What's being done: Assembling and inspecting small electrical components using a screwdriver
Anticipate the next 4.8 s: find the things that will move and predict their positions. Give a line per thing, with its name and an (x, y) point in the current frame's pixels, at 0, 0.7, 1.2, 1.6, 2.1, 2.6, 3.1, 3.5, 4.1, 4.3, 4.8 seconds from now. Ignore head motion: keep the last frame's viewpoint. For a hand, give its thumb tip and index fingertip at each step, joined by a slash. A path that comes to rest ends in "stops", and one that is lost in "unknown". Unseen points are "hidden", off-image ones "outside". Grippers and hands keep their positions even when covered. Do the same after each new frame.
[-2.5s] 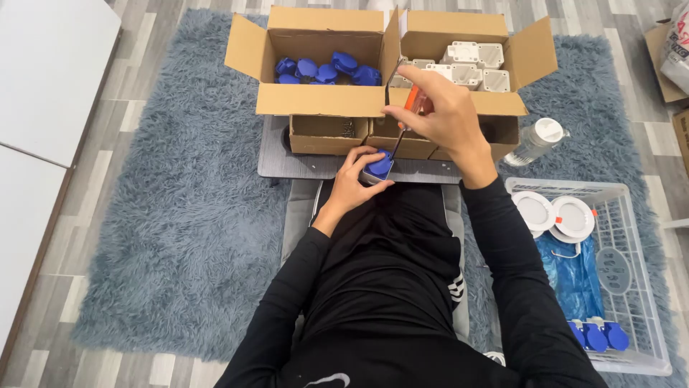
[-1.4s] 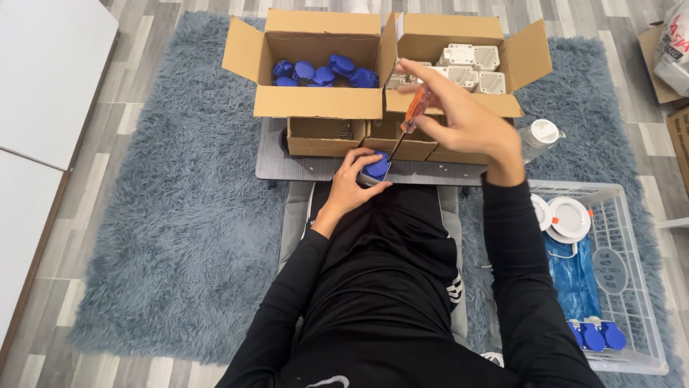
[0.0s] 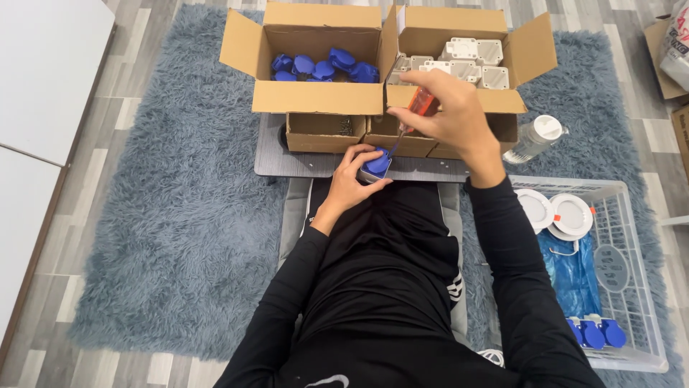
orange-handled screwdriver: (412, 115) (414, 114) (413, 121) (411, 115) (426, 111) (382, 116) (383, 118) (400, 117) (417, 112) (419, 110) (424, 108)
left hand: (391, 182)/(382, 153) (391, 182)/(382, 153) (391, 183)/(382, 153) (391, 182)/(382, 153) (391, 183)/(382, 153) (392, 180)/(383, 151) (391, 181)/(383, 153) (388, 177)/(372, 152) (342, 123)/(334, 109) (338, 118)/(336, 111) (335, 118)/(340, 113)
right hand: (393, 110)/(400, 72) (401, 118)/(401, 77) (423, 123)/(399, 72) (392, 111)/(397, 78) (425, 100)/(448, 63) (379, 119)/(393, 102) (379, 121)/(391, 105) (411, 117)/(430, 102) (436, 107)/(458, 94) (439, 105)/(462, 91) (448, 103)/(469, 86)

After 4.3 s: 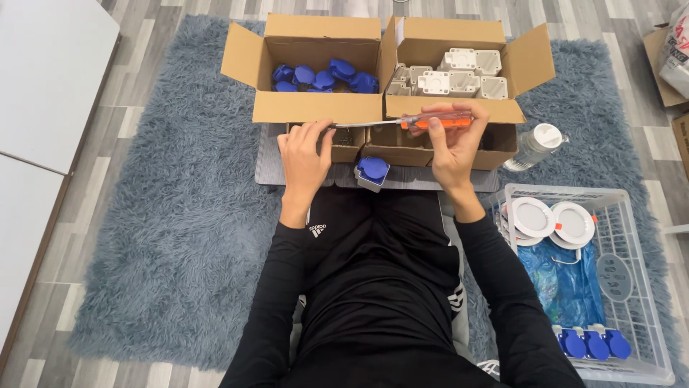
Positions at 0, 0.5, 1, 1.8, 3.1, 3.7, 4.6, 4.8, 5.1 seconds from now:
orange-handled screwdriver: (413, 122) (418, 119) (428, 119) (442, 118) (424, 116) (411, 111) (409, 117) stops
small metal screw: (332, 126) (334, 126) (338, 135) (350, 150) hidden hidden hidden hidden hidden
left hand: (334, 129)/(333, 121) (332, 129)/(336, 123) (334, 138)/(339, 130) (350, 158)/(348, 146) (382, 189)/(375, 163) stops
right hand: (433, 117)/(455, 103) (442, 114)/(462, 99) (457, 112)/(479, 92) (460, 109)/(494, 72) (425, 111)/(441, 69) (401, 113)/(408, 74) (392, 114)/(403, 76) (393, 108)/(397, 72) (409, 127)/(398, 72)

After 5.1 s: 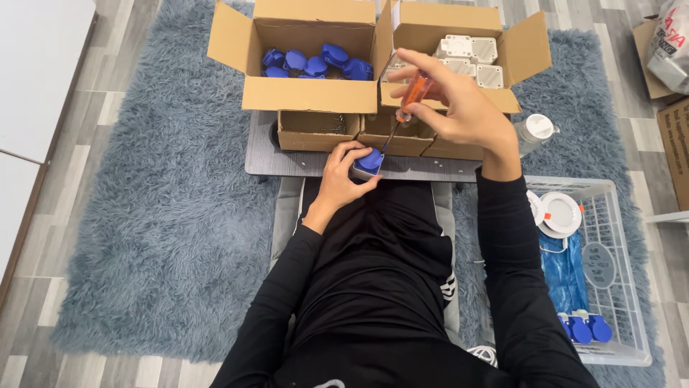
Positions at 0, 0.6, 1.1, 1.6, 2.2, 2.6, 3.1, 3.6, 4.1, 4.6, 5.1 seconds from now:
right hand: (409, 113)/(400, 54) (405, 99)/(420, 62) (392, 96)/(403, 56) (414, 120)/(398, 63) (396, 105)/(392, 65) (395, 107)/(395, 67) (409, 113)/(389, 58) (383, 95)/(396, 63) (400, 117)/(388, 69) (385, 102)/(387, 61) (388, 108)/(390, 63)

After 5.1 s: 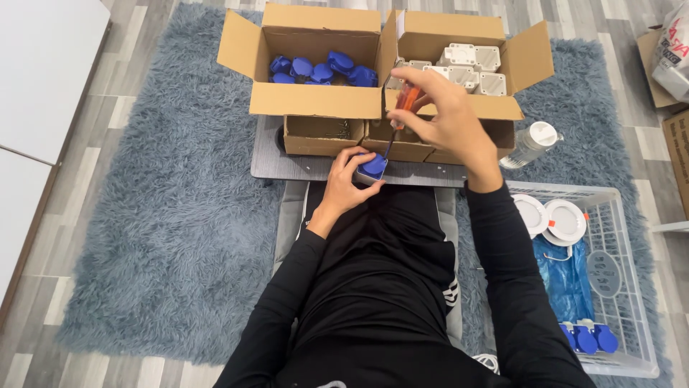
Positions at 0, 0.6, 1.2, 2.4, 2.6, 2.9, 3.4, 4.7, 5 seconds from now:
orange-handled screwdriver: (402, 110) (415, 115) (369, 122) (412, 119) (417, 116) (419, 118) (425, 122) (426, 135) (389, 144)
small metal screw: hidden hidden hidden (339, 114) (338, 108) (337, 111) (338, 117) (339, 166) hidden
left hand: (382, 183)/(373, 157) (382, 181)/(372, 155) (383, 180)/(375, 153) (347, 135)/(337, 109) (343, 129)/(342, 113) (337, 120)/(331, 104) (335, 124)/(338, 115) (371, 164)/(359, 131) (385, 170)/(389, 142)
right hand: (393, 114)/(394, 71) (417, 97)/(437, 63) (367, 125)/(379, 109) (431, 119)/(456, 103) (443, 117)/(467, 104) (449, 117)/(471, 106) (456, 122)/(477, 110) (440, 123)/(470, 96) (371, 157)/(390, 121)

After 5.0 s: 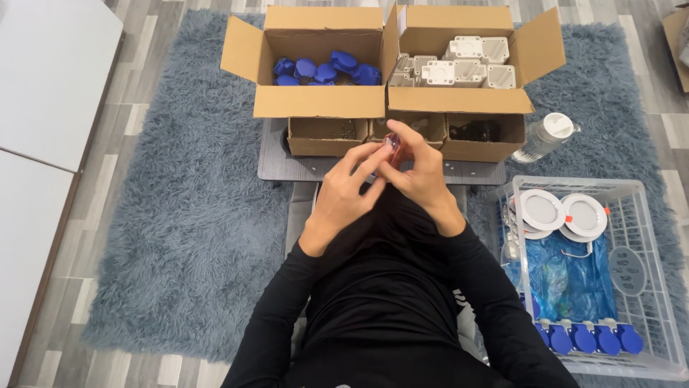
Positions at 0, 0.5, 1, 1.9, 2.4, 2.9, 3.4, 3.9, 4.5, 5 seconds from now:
orange-handled screwdriver: (392, 144) (342, 137) (343, 130) (365, 140) stops
left hand: (388, 173)/(390, 144) (349, 142)/(327, 110) (350, 133)/(333, 102) (363, 127)/(372, 102) (365, 126)/(377, 98) (362, 127)/(375, 99) (364, 131)/(371, 102) (368, 130)/(368, 101) (370, 132)/(378, 108) (363, 132)/(375, 107)
right hand: (375, 158)/(392, 121) (398, 154)/(418, 125) (369, 180)/(377, 157) (367, 185)/(374, 164) stops

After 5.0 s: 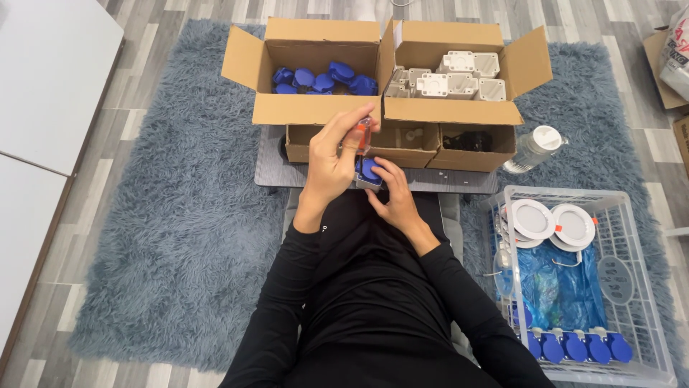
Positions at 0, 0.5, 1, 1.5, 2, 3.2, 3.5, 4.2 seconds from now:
orange-handled screwdriver: (363, 138) (363, 141) (364, 138) (364, 139) (364, 134) (301, 129) (300, 154) (319, 172)
left hand: (365, 131)/(376, 107) (368, 134)/(377, 108) (369, 134)/(372, 107) (368, 133)/(371, 107) (375, 146)/(366, 103) (313, 127)/(273, 115) (305, 155)/(245, 140) (325, 175)/(269, 145)
right hand: (366, 187)/(372, 165) (366, 188)/(371, 166) (368, 190)/(372, 167) (368, 191)/(373, 168) (369, 192)/(373, 168) (368, 188)/(372, 166) (370, 188)/(377, 167) (391, 190)/(383, 181)

